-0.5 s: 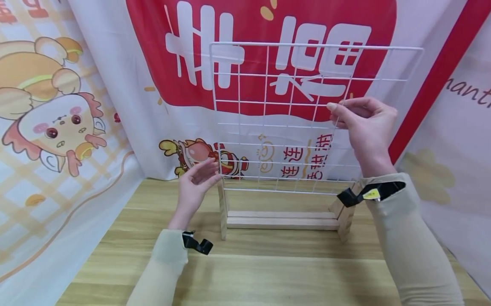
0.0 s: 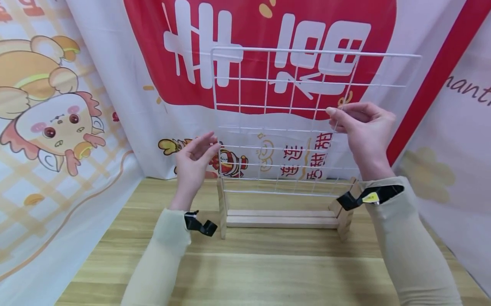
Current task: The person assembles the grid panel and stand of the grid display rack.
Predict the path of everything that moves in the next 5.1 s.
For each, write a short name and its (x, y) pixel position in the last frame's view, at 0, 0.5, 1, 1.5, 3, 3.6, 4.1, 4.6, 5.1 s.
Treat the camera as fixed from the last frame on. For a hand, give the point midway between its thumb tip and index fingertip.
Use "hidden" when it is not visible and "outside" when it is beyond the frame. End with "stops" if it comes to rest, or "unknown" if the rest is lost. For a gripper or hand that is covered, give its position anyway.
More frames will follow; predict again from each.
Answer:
white wire grid panel: (299, 129) (295, 139) (293, 144) (294, 143) (295, 151) (294, 155) (293, 160) (292, 168) (293, 168)
left hand: (212, 139) (214, 130) (215, 135) (215, 136) (215, 142) (215, 148) (215, 154) (217, 162) (218, 163)
right hand: (333, 105) (326, 115) (339, 121) (375, 134) (367, 146) (364, 151) (361, 156) (356, 163) (356, 165)

